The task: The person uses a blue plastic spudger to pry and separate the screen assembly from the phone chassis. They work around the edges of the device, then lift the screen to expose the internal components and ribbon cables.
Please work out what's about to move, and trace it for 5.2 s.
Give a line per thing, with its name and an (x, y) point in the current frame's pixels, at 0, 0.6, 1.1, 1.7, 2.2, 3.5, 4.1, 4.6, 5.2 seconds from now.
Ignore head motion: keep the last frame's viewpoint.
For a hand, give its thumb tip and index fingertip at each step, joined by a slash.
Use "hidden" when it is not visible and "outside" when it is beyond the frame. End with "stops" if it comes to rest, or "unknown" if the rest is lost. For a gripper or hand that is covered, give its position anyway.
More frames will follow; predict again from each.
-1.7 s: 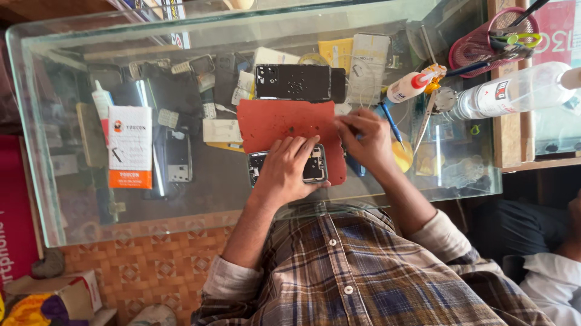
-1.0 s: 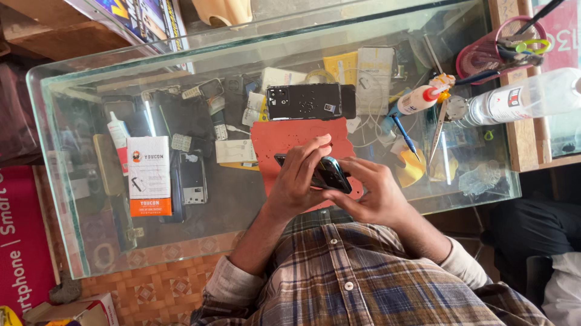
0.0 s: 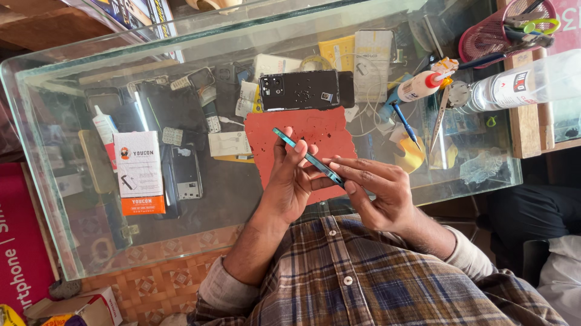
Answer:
smartphone body with black screen: (310, 158) (306, 152) (312, 155) (325, 156) (310, 154) (316, 153) (302, 151) (290, 142) (291, 137)
teal phone frame: (309, 158) (304, 157) (312, 155) (325, 156) (310, 152) (317, 147) (302, 146) (293, 139) (295, 133)
left hand: (297, 145)/(293, 130) (299, 150)/(273, 117) (283, 141)/(271, 120) (288, 148)/(285, 126) (289, 137)/(283, 126) (312, 139)/(286, 125) (308, 142)/(271, 114) (301, 137)/(278, 126) (318, 144)/(269, 102)
right hand: (348, 181)/(334, 164) (349, 180)/(341, 161) (361, 156)/(355, 148) (357, 173)/(357, 159) (358, 177)/(342, 160) (361, 170)/(359, 159) (343, 171)/(340, 158) (333, 173)/(330, 161) (331, 173)/(324, 158)

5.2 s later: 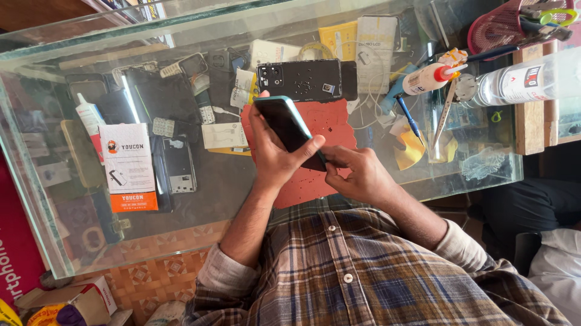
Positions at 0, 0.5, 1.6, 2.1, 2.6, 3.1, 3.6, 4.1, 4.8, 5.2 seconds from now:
smartphone body with black screen: (290, 130) (292, 130) (308, 138) (310, 137) (318, 144) (333, 154) (336, 160) (343, 159) (331, 164) (313, 119)
teal phone frame: (294, 127) (298, 127) (312, 133) (312, 132) (321, 135) (337, 147) (340, 154) (346, 153) (328, 159) (317, 108)
left hand: (318, 139)/(267, 93) (317, 143)/(270, 92) (331, 152)/(286, 104) (332, 153)/(295, 107) (337, 161)/(300, 114) (341, 175)/(321, 127) (335, 174)/(329, 136) (340, 174)/(340, 124) (337, 161)/(350, 132) (307, 138)/(256, 90)
right hand: (330, 168)/(324, 152) (326, 160)/(326, 152) (333, 144)/(323, 112) (335, 145)/(327, 113) (348, 141)/(348, 135) (365, 163)/(350, 145) (363, 166)/(349, 150) (357, 161)/(351, 136) (365, 167)/(353, 153) (365, 134)/(358, 121)

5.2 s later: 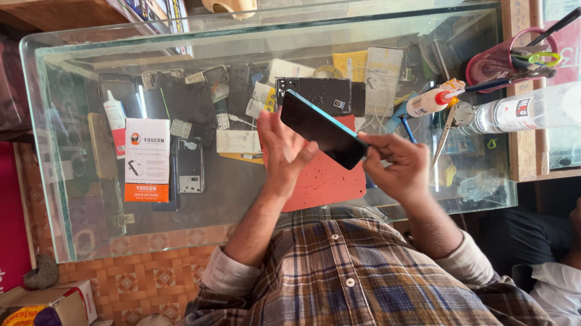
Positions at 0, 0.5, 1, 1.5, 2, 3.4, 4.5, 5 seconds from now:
smartphone body with black screen: (322, 129) (301, 135) (303, 137) (310, 143) (312, 142) (305, 162) (289, 160) (290, 157)
teal phone frame: (327, 120) (304, 129) (308, 131) (315, 140) (318, 137) (308, 158) (312, 136) (310, 119)
left hand: (316, 144)/(273, 98) (308, 132)/(281, 112) (314, 137)/(274, 106) (327, 154)/(281, 102) (334, 163)/(283, 108) (331, 181)/(293, 125) (288, 156)/(285, 137) (287, 154)/(281, 134)
right hand: (369, 148)/(363, 135) (342, 166)/(337, 150) (343, 169)/(337, 157) (337, 160)/(330, 143) (340, 157)/(335, 140) (335, 174)/(330, 161) (334, 133)/(329, 124) (334, 140)/(335, 125)

